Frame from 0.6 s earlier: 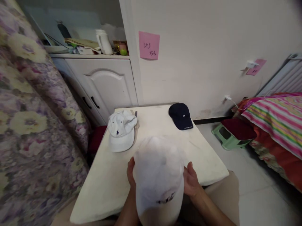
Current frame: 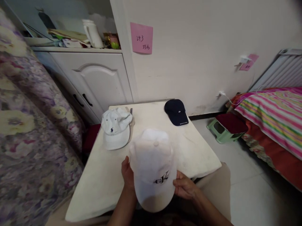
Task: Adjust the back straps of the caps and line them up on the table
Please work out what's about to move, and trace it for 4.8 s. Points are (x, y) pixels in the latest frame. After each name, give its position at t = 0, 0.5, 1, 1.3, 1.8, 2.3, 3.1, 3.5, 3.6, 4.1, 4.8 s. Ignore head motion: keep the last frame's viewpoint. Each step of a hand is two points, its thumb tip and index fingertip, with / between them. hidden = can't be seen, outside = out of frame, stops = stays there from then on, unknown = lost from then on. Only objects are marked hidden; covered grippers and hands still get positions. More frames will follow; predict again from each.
white CK logo cap: (153, 169) (155, 166) (158, 165) (155, 131) (148, 115) stops
right hand: (173, 184)/(163, 174) (176, 181)/(167, 169) (176, 180)/(167, 164) (167, 146)/(162, 136) (155, 123)/(155, 118) (157, 123)/(157, 118) (158, 119)/(158, 118) (157, 120)/(157, 118) (158, 121)/(159, 120) (159, 124)/(160, 121) (159, 125)/(160, 122)

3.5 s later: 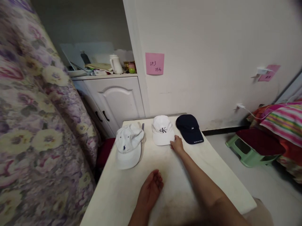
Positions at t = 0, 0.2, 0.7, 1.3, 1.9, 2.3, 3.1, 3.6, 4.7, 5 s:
pale blue polo cap: (129, 144) (129, 144) (129, 144) (129, 144) (129, 144) (129, 144) (129, 144) (129, 146) (163, 164) (176, 179)
left hand: (156, 174)/(156, 172) (156, 174)/(157, 172) (156, 157)/(156, 154) (155, 138)/(153, 137) (155, 139)/(153, 139) (156, 142)/(154, 141) (131, 174)/(129, 174) (125, 167)/(123, 171) (167, 201)/(165, 192) (165, 205)/(167, 185)
right hand: (170, 136)/(170, 134) (171, 137)/(172, 135) (172, 141)/(173, 137) (173, 141)/(173, 138) (173, 140)/(173, 139) (175, 141)/(175, 139) (166, 162)/(166, 161) (167, 161)/(167, 160) (185, 152)/(175, 153) (195, 166)/(189, 159)

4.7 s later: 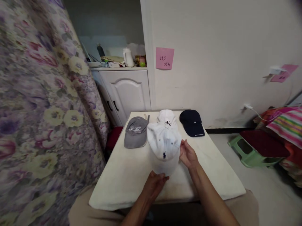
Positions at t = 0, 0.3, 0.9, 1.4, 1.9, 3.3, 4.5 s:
pale blue polo cap: (164, 148) (174, 159) (179, 158) (182, 200) (181, 214) (183, 225) outside
left hand: (165, 175)/(164, 170) (163, 176)/(166, 164) (160, 170)/(163, 155) (158, 203)/(164, 198) (154, 212)/(164, 200) (165, 215)/(165, 212) (176, 222)/(174, 224)
right hand: (184, 139)/(175, 140) (191, 148)/(187, 144) (201, 161)/(196, 151) (213, 204)/(201, 193) (215, 221)/(205, 211) outside/(203, 213) outside

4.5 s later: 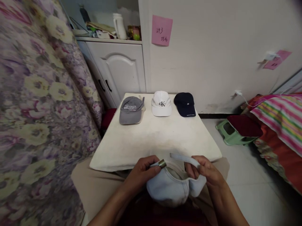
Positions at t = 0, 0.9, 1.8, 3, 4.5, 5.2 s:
pale blue polo cap: (173, 181) (172, 182) (170, 182) (164, 183) (166, 183) (168, 182)
left hand: (162, 167)/(160, 171) (161, 170)/(162, 172) (161, 168)/(161, 173) (153, 168)/(152, 174) (157, 167)/(157, 171) (161, 163)/(160, 169)
right hand: (199, 168)/(194, 176) (186, 150)/(184, 149) (167, 160)/(164, 159) (157, 162)/(163, 164) (161, 163)/(165, 167) (162, 161)/(165, 165)

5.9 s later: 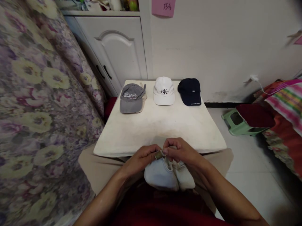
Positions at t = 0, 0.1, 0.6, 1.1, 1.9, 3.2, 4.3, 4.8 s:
left hand: (162, 153)/(162, 159) (162, 153)/(163, 154) (159, 161)/(161, 152) (161, 157)/(161, 151) (153, 163)/(157, 154) (157, 158)/(158, 158) (163, 157)/(165, 158) (161, 157)/(161, 156)
right hand: (162, 151)/(165, 154) (162, 150)/(166, 153) (162, 152)/(165, 155) (162, 151)/(166, 155) (167, 146)/(169, 150) (160, 154)/(163, 158) (164, 155)/(167, 157) (166, 157)/(168, 159)

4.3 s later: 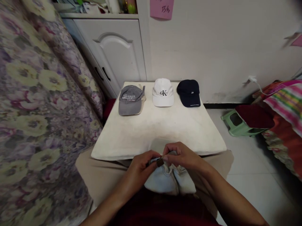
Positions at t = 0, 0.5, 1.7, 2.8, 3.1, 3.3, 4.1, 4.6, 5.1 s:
left hand: (161, 161)/(164, 161) (160, 161)/(160, 160) (161, 159)/(157, 159) (161, 166)/(158, 162) (161, 165)/(159, 161) (162, 166)/(161, 161) (163, 166)/(161, 162) (162, 167)/(161, 164) (162, 166)/(158, 167)

